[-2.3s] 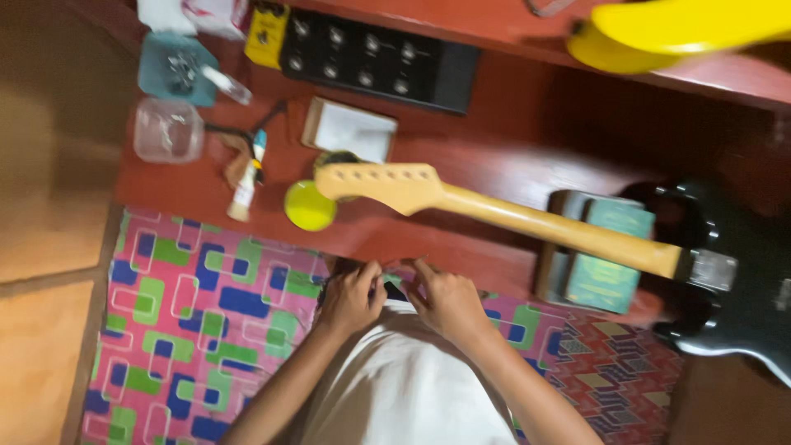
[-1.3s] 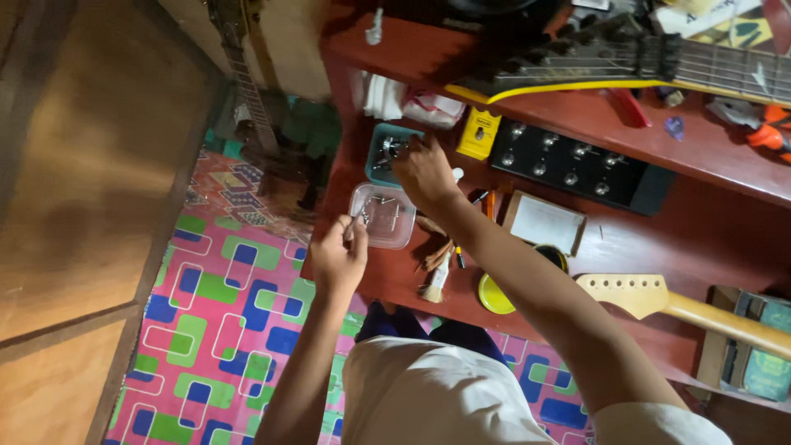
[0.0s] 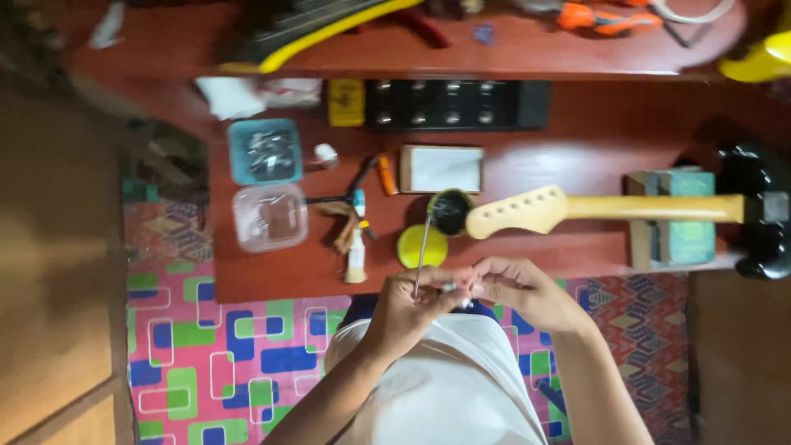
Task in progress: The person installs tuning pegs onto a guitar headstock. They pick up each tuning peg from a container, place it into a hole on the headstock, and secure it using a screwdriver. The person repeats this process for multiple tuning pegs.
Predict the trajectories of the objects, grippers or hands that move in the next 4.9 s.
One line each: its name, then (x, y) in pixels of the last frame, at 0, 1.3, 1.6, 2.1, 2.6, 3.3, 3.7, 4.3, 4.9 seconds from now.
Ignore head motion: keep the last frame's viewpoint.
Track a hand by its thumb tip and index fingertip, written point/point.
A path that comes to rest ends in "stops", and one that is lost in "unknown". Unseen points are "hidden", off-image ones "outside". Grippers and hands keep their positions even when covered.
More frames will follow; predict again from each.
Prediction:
red-handled screwdriver: (421, 257) (557, 144) (559, 148) (446, 208) (209, 186) (207, 203) (132, 208) (220, 162) (211, 223)
chrome tuning peg: (459, 292) (550, 189) (553, 191) (544, 188) stops
clear plastic container: (271, 216) (271, 216) (271, 216) (271, 216) (264, 217) (255, 234) (196, 224) (267, 189) (283, 179)
teal plastic container: (265, 151) (265, 151) (265, 151) (265, 151) (265, 151) (262, 153) (282, 197) (293, 253) (282, 250)
left hand: (468, 291)/(469, 286) (557, 176)/(556, 169) (559, 177)/(556, 172) (457, 225)/(456, 223) (241, 217)/(226, 204) (220, 232)/(218, 223) (154, 233)/(154, 226) (232, 192)/(231, 190) (239, 242)/(232, 235)
right hand: (469, 288)/(461, 286) (568, 197)/(560, 189) (568, 200)/(563, 184) (569, 236)/(572, 233) (309, 236)/(311, 215) (271, 193)/(262, 166) (297, 229)/(289, 227) (315, 286)/(303, 284) (258, 261)/(257, 261)

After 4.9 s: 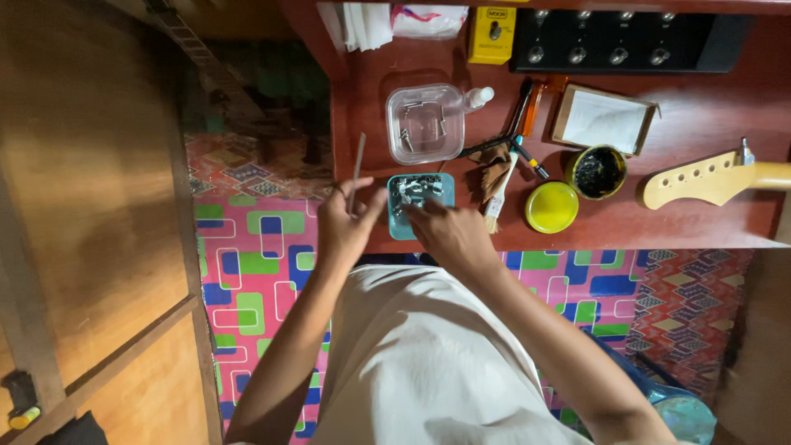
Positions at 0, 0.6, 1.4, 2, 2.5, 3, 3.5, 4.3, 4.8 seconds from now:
red-handled screwdriver: (356, 173) (371, 183) (373, 181) (571, 175) (777, 168) (787, 156) (777, 154) (769, 148) outside
left hand: (388, 196)/(373, 186) (388, 207)/(387, 195) (391, 207)/(388, 190) (713, 207)/(715, 200) (778, 176)/(783, 163) (768, 163)/(784, 150) (762, 169)/(771, 154) (761, 171)/(766, 161) outside
right hand: (411, 218)/(408, 218) (420, 202)/(421, 219) (416, 211)/(421, 212) outside (782, 169)/(781, 166) (768, 168)/(769, 165) (755, 170)/(763, 166) (759, 174)/(763, 164) outside

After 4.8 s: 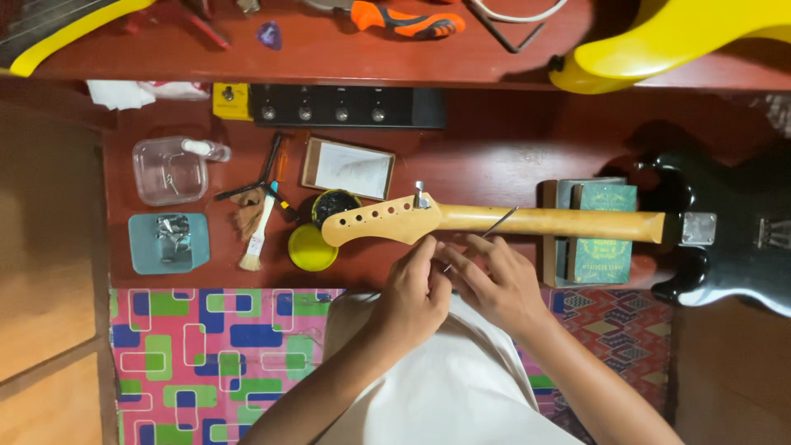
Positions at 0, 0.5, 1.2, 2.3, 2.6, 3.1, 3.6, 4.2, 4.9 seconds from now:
red-handled screwdriver: (482, 235) (527, 273) (459, 306) (515, 215) (510, 213) (504, 211) (456, 203) (451, 194) (448, 207)
teal plastic container: (169, 242) (169, 242) (163, 203) (166, 197) stops
left hand: (434, 271)/(444, 263) (195, 282)/(186, 288) (168, 220)/(164, 222) (433, 210)/(437, 209) (435, 210)/(436, 204) (434, 208)/(434, 202) (431, 212)/(432, 205) (421, 212)/(431, 205) (420, 212)/(429, 198)
right hand: (454, 262)/(440, 248) (523, 258)/(496, 230) (462, 282)/(471, 287) (527, 197)/(506, 214) (522, 194)/(502, 212) (516, 190)/(496, 210) (446, 214)/(450, 209) (433, 211)/(439, 212) (438, 218)/(450, 217)

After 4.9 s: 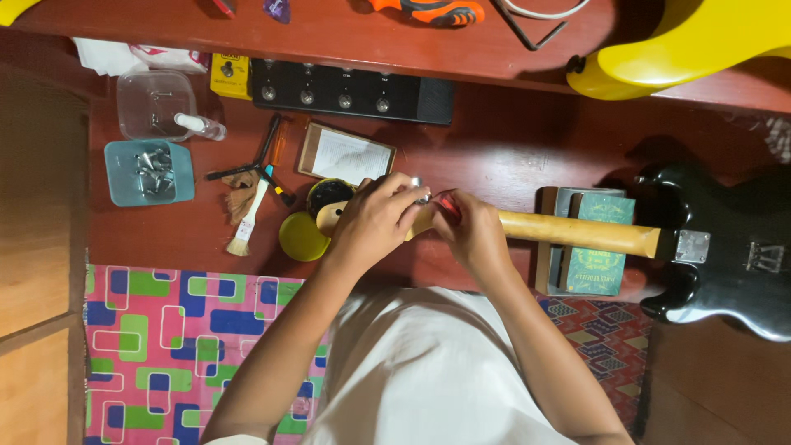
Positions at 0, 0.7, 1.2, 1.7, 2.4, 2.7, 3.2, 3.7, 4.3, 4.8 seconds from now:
red-handled screwdriver: (445, 204) (449, 205) (479, 206) (488, 217) (480, 212) (471, 213) (478, 214) (468, 205) (469, 194) (469, 192)
left hand: (416, 207)/(426, 193) (419, 208)/(425, 198) (420, 209)/(425, 199) (423, 207)/(425, 199) (421, 208)/(426, 199) (420, 206)/(426, 197) (485, 224)/(488, 201) (487, 220)/(489, 191) (482, 203)/(484, 184) (478, 202)/(488, 180)
right hand: (434, 214)/(446, 215) (438, 218)/(444, 220) (476, 204)/(465, 222) (502, 210)/(483, 217) (488, 208)/(477, 215) (467, 211)/(466, 218) (468, 212)/(478, 217) (472, 217)/(481, 219) (464, 200)/(475, 193) (463, 205)/(470, 195)

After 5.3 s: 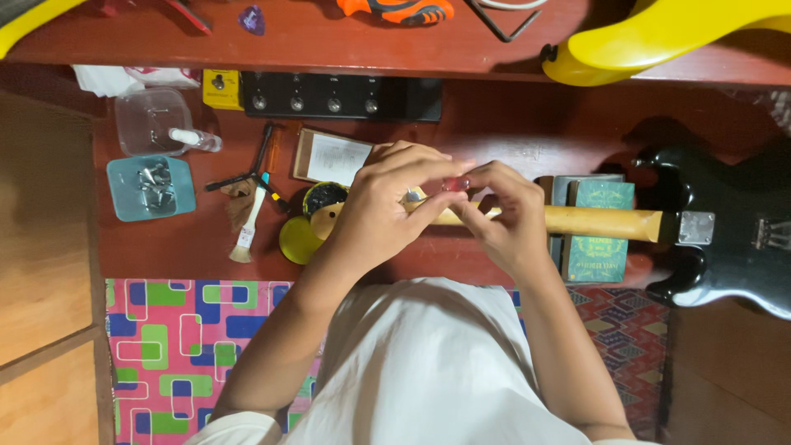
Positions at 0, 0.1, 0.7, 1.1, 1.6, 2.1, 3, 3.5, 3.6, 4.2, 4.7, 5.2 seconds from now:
red-handled screwdriver: (451, 185) (453, 188) (454, 191) (455, 193) (462, 193) (465, 190) (460, 190) (471, 190) (469, 189) (453, 193) (457, 196) (458, 189)
left hand: (463, 194)/(468, 171) (462, 195)/(469, 175) (471, 203)/(474, 183) (472, 207)/(474, 185) (477, 204)/(480, 186) (477, 202)/(488, 190) (469, 203)/(481, 183) (473, 197)/(488, 185) (466, 192)/(481, 182) (468, 206)/(473, 184) (471, 206)/(478, 189) (469, 202)/(478, 177)
right hand: (454, 193)/(463, 191) (454, 187)/(470, 187) (453, 192)/(472, 189) (459, 194)/(475, 193) (463, 192)/(482, 198) (463, 192)/(473, 193) (450, 200)/(464, 187) (457, 187)/(471, 181) (456, 195)/(462, 194) (458, 194)/(471, 192) stops

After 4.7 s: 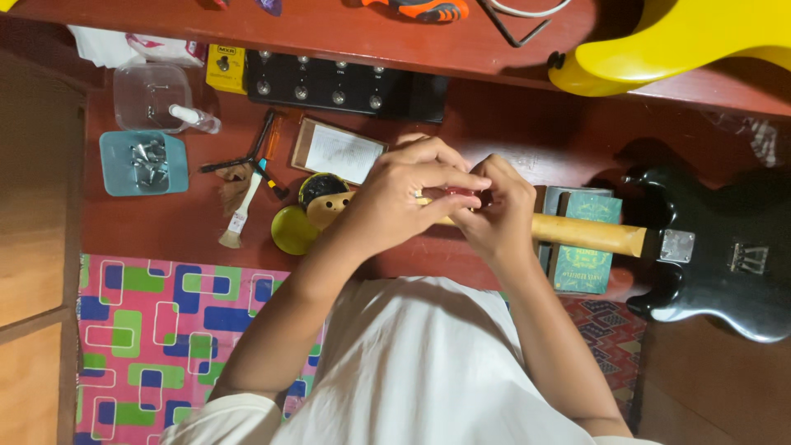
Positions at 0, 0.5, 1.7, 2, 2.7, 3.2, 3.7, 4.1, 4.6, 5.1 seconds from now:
red-handled screwdriver: (459, 193) (461, 186) (453, 194) (440, 197) (450, 188) (452, 186) (491, 212) (483, 209) (481, 203) (415, 186)
chrome tuning peg: (415, 194) (415, 194) (415, 194) (415, 194) (415, 194) (415, 194) (409, 190) (410, 189) (411, 185) (394, 181)
left hand: (473, 202)/(481, 186) (472, 198)/(482, 174) (450, 199)/(458, 192) (448, 206)/(460, 197) (443, 188)/(461, 188) (443, 202)/(456, 181) (408, 189)/(416, 179) (403, 185)/(416, 156) (404, 181)/(416, 158) (216, 171)/(219, 166)
right hand: (455, 185)/(472, 193) (455, 191)/(473, 194) (448, 196)/(474, 187) (449, 214)/(451, 199) (447, 197)/(480, 185) (459, 182)/(512, 183) (533, 208)/(532, 207) (529, 203)/(522, 205) (523, 195)/(517, 201) (418, 169)/(417, 180)

